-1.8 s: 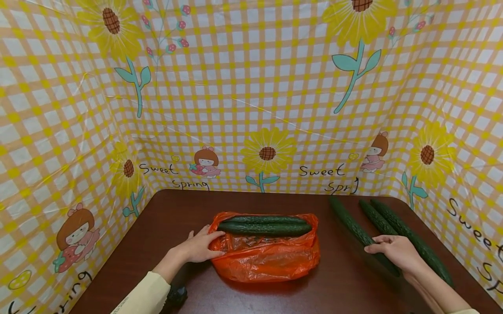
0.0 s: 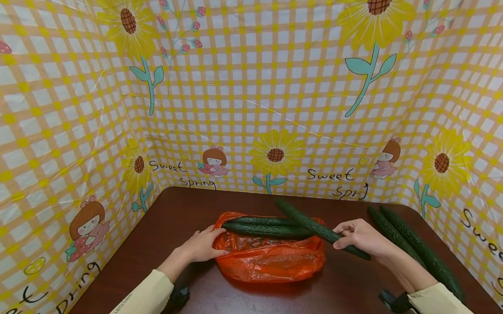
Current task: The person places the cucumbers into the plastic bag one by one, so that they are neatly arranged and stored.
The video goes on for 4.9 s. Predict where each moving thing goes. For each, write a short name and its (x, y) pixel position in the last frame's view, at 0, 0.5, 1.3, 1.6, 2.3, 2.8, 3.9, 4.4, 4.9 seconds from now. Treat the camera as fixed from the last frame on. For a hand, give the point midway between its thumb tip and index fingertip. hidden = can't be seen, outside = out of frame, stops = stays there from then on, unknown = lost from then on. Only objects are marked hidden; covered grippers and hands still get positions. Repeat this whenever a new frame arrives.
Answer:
slightly curved green cucumber: (321, 231) (301, 231) (281, 234) (273, 236) (268, 238) (261, 236) stops
right hand: (345, 238) (326, 237) (313, 241) (314, 238) (304, 238) (294, 237) (295, 239) (304, 237) (313, 236)

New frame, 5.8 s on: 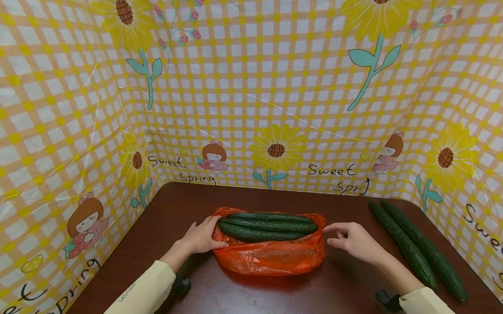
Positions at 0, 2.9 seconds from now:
right hand: (336, 234) (416, 241)

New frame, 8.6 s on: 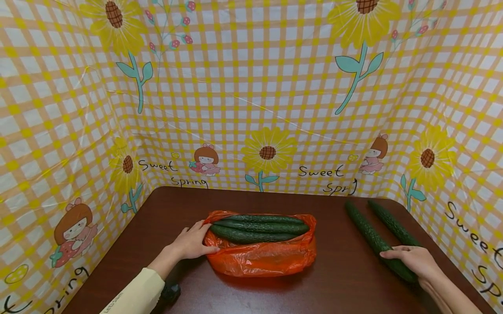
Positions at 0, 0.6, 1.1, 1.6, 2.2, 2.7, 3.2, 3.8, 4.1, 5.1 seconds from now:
thick green cucumber: hidden hidden (367, 230) (354, 223) (333, 215) (316, 213) (296, 212) (279, 217) (272, 219) (264, 218)

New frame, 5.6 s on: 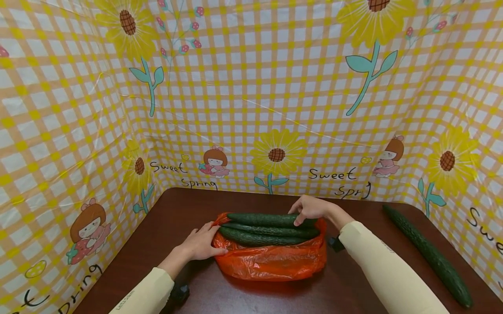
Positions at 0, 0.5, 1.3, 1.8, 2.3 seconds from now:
right hand: (303, 218) (302, 217) (314, 209) (333, 212) (357, 217)

